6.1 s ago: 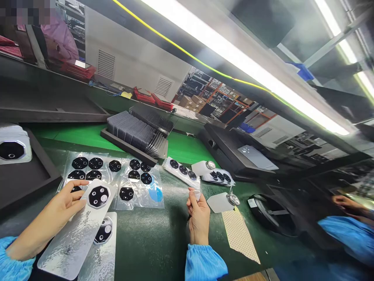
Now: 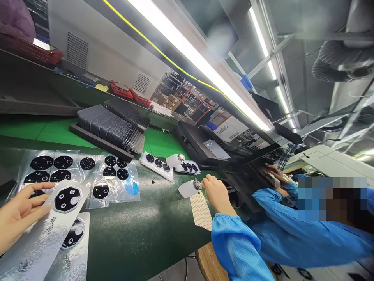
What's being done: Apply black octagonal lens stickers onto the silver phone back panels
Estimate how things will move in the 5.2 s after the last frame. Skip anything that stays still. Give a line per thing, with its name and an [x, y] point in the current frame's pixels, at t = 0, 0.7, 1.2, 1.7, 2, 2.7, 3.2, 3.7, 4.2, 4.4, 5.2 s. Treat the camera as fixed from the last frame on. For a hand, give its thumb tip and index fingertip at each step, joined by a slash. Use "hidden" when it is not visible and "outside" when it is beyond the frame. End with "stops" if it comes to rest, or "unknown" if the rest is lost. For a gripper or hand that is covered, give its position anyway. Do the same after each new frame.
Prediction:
silver phone back panel: hidden hidden [43, 235] [35, 243] [42, 251] [47, 256] [46, 258] [46, 259] [45, 261] stops
white wiping cloth: hidden hidden hidden [196, 184] [182, 180] [79, 207] [80, 207] [76, 202] [72, 205] stops
black tweezers: hidden hidden hidden hidden hidden [120, 198] [120, 195] [115, 192] [111, 192] stops
right hand: [203, 183]/[204, 186] [202, 183]/[204, 186] [203, 183]/[204, 186] [202, 184]/[202, 187] [185, 182]/[185, 183] [84, 206]/[83, 210] [85, 205]/[84, 212] [80, 203]/[80, 212] [76, 203]/[76, 214] [75, 205]/[76, 214] [73, 206]/[75, 213]

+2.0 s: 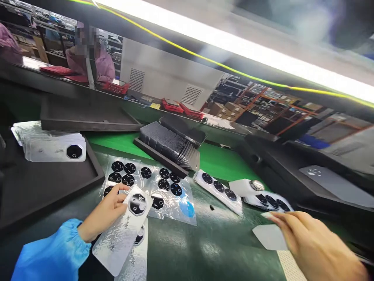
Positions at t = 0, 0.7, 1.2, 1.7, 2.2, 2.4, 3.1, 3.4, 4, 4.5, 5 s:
silver phone back panel: [123, 231] [125, 238] [124, 239] stops
white wiping cloth: [269, 216] [148, 207] [147, 207] [145, 201] [141, 202] [141, 203] [141, 203] [140, 204] [140, 202] [144, 209] [144, 211]
black tweezers: hidden [184, 211] [183, 208] [178, 203] [173, 202] [173, 202] [173, 202] [172, 202] [172, 200] [180, 208] [177, 210]
left hand: [134, 205]/[132, 190] [132, 211]/[134, 194] [132, 212]/[134, 194] [131, 214]/[134, 195] [132, 213]/[134, 196] [132, 215]/[134, 197] [131, 216]/[134, 197] [131, 216]/[134, 197] [131, 216]/[134, 198] [132, 211]/[133, 195] [132, 212]/[133, 196]
right hand: [274, 220]/[274, 222] [152, 207]/[150, 210] [151, 206]/[150, 212] [147, 203]/[147, 211] [145, 202]/[144, 211] [144, 203]/[143, 211] [142, 204]/[143, 210] [142, 204]/[142, 210] [143, 203]/[143, 209] [149, 208]/[147, 213] [147, 213]/[143, 217]

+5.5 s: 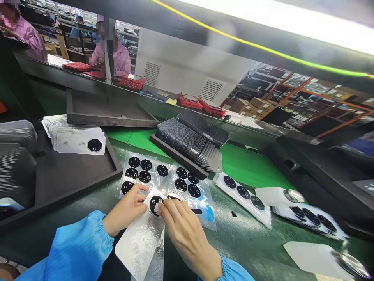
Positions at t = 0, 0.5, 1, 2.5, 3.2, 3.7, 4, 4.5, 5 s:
silver phone back panel: [142, 237] [143, 236] [142, 236] [145, 226] [145, 223] [145, 224] [145, 225] [144, 224] [143, 218]
white wiping cloth: [160, 207] [160, 205] [160, 205] [206, 205] [214, 214] [214, 214] [215, 214] [230, 223] [237, 229]
black tweezers: [196, 212] [198, 210] [197, 210] [224, 214] [226, 227] [226, 228] [227, 229] [237, 239] [246, 249]
left hand: [150, 208]/[150, 192] [151, 207]/[150, 191] [150, 208]/[150, 192] [152, 200]/[149, 188] [151, 198]/[149, 187] [150, 199]/[149, 187] [150, 199]/[148, 187] [150, 198]/[147, 187] [149, 193]/[145, 183]
right hand: [164, 210]/[159, 213] [164, 208]/[160, 210] [164, 208]/[159, 209] [209, 210]/[206, 206] [215, 216]/[213, 214] [214, 217]/[213, 216] [217, 216]/[214, 215] [236, 221]/[231, 225] [190, 208]/[186, 199]

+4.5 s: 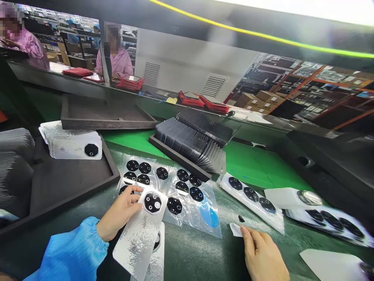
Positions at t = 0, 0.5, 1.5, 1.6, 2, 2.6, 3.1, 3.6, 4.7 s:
black octagonal lens sticker: [174, 205] [174, 205] [172, 206] [173, 206] [178, 206] [185, 204] [185, 204] [186, 204] [164, 203]
white wiping cloth: [236, 229] [243, 236] stops
black tweezers: [245, 247] [257, 259] stops
left hand: [147, 205]/[144, 193] [146, 200]/[142, 189] [145, 201]/[140, 188] [144, 201]/[140, 188] [146, 203]/[145, 188] [147, 203]/[148, 190] [146, 204]/[146, 190] [147, 205]/[146, 192] [153, 211]/[152, 195]
right hand: [243, 227]/[238, 231] [191, 215]/[186, 205] [179, 213]/[170, 200] [177, 213]/[171, 199] [180, 211]/[177, 199] [185, 208]/[186, 198] [185, 209]/[187, 198] [184, 209]/[187, 198] [165, 211]/[165, 195]

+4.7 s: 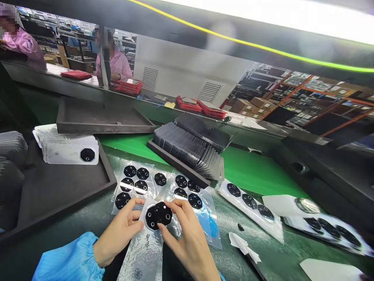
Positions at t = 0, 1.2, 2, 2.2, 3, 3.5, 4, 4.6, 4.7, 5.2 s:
silver phone back panel: [143, 246] [143, 250] [143, 250] [143, 251] [141, 254] [142, 253] [142, 254] [144, 254] [144, 254] [140, 257]
black octagonal lens sticker: [163, 213] [156, 219] [155, 219] [155, 219] [155, 221] [155, 220] [157, 220] [158, 220] [158, 220] [156, 223]
left hand: [151, 221]/[150, 203] [150, 223]/[150, 204] [148, 222]/[150, 204] [148, 222]/[150, 204] [149, 213]/[149, 206] [149, 221]/[151, 206] [152, 215]/[152, 207] [155, 223]/[153, 205] [155, 221]/[153, 207] [148, 211]/[150, 214]
right hand: [164, 221]/[163, 204] [159, 228]/[157, 209] [158, 229]/[156, 209] [158, 229]/[156, 210] [157, 232]/[154, 211] [159, 231]/[155, 210] [159, 230]/[156, 210] [160, 230]/[158, 210] [160, 229]/[158, 210] [158, 232]/[156, 212]

